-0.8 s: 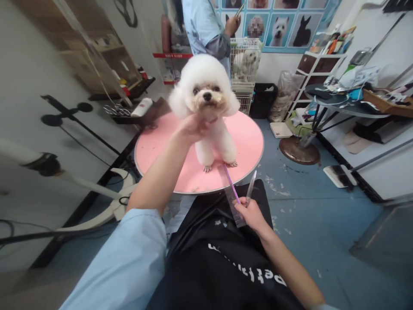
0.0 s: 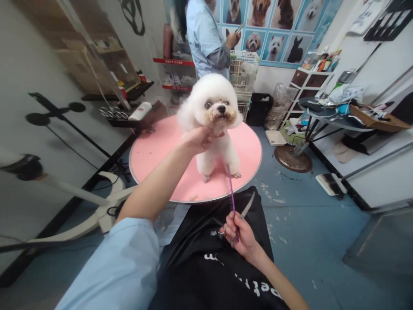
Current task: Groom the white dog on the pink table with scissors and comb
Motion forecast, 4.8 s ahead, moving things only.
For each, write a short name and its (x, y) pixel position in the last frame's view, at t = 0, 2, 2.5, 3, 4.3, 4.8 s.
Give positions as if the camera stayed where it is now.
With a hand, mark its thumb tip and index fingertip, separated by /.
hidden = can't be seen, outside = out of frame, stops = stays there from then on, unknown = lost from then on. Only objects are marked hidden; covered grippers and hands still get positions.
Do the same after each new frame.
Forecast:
white fluffy dog: (213, 122) hidden hidden (212, 113) stops
curved silver scissors: (242, 215) (200, 184) (202, 184) (204, 185) (213, 178) (211, 181)
purple metal comb: (231, 194) (252, 155) stops
right hand: (233, 218)/(231, 221) (187, 194)/(191, 190) (191, 192)/(195, 189) (197, 192)/(199, 187) (208, 189)/(208, 184) (205, 189)/(205, 186)

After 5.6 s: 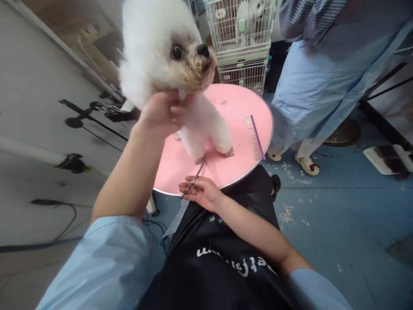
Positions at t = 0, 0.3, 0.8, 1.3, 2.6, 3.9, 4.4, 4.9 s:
white fluffy dog: (184, 84) (182, 86) (199, 103) (203, 117) (205, 97) (205, 103) (205, 115) (205, 117)
curved silver scissors: (194, 179) (193, 179) (213, 196) (221, 185) (218, 179) (217, 180) (215, 181) (214, 181)
left hand: (183, 96)/(182, 90) (185, 98)/(183, 95) (204, 162)/(200, 167) (187, 168)/(192, 176) (181, 170)/(183, 185) (183, 172)/(184, 190) (184, 173)/(183, 192) (181, 176)/(181, 194)
right hand: (187, 183)/(188, 180) (183, 185)/(187, 179) (201, 216)/(205, 202) (224, 200)/(219, 192) (222, 185)/(214, 178) (221, 184)/(212, 177) (218, 185)/(209, 177) (217, 186)/(208, 179)

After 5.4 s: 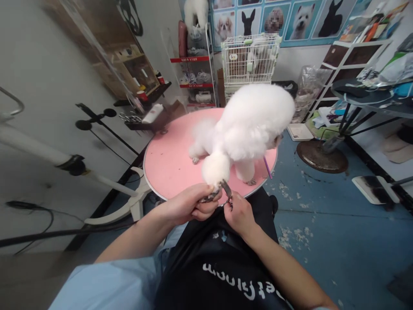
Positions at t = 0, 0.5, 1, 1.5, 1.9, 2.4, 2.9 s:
white fluffy dog: (237, 135) (235, 134) (233, 136) (231, 133) (231, 131) (234, 132) (227, 138)
curved silver scissors: (228, 194) (232, 197) (232, 196) (236, 196) (237, 196) (238, 197) hidden
left hand: (218, 186)/(207, 202) (220, 189)/(209, 204) (217, 191)/(206, 205) (218, 194)/(206, 209) (218, 194)/(207, 208) (219, 194)/(210, 205) (209, 170)/(214, 172)
right hand: (230, 201)/(224, 193) (234, 204)/(228, 194) (235, 203)/(228, 194) (244, 200)/(237, 192) (246, 200)/(239, 192) (247, 202)/(239, 195) (267, 166)/(276, 170)

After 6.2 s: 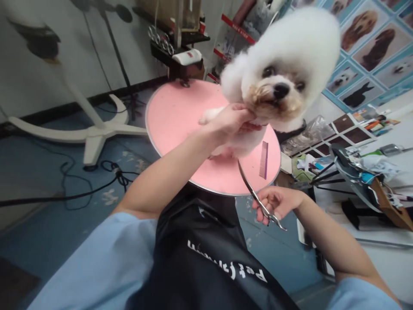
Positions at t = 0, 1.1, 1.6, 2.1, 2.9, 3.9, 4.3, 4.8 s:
white fluffy dog: (258, 95) (257, 116) (255, 115) (263, 103) hidden (262, 108) stops
curved silver scissors: (257, 199) (233, 173) (227, 174) (230, 202) (244, 203) (238, 185) (237, 192) (236, 192)
left hand: (255, 116)/(261, 116) (255, 105)/(260, 105) (254, 113)/(259, 109) (260, 112)/(259, 109) unknown
right hand: (279, 221)/(254, 210) (234, 187)/(221, 171) (228, 185)/(215, 170) (235, 225)/(218, 210) (252, 224)/(236, 211) (243, 204)/(231, 195) (241, 208)/(231, 199) (239, 209)/(230, 200)

